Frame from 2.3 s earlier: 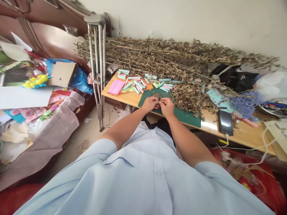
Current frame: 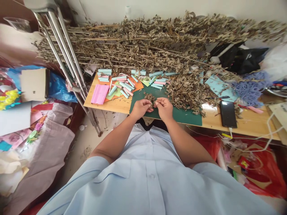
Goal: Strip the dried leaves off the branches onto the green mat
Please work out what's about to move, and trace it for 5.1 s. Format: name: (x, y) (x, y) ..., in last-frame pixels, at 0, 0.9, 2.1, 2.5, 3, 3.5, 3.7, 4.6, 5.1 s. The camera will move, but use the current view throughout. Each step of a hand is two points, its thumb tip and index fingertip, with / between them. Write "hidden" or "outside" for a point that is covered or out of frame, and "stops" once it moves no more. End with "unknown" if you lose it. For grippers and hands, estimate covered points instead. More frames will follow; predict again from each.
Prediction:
right hand: (155, 102)/(157, 100) (153, 105)/(153, 103) (154, 103)/(154, 103) (154, 104)/(154, 103) (153, 105)/(153, 104) (155, 103)/(156, 102) (153, 105)/(152, 103) (154, 105)/(152, 104) (155, 103)/(155, 103)

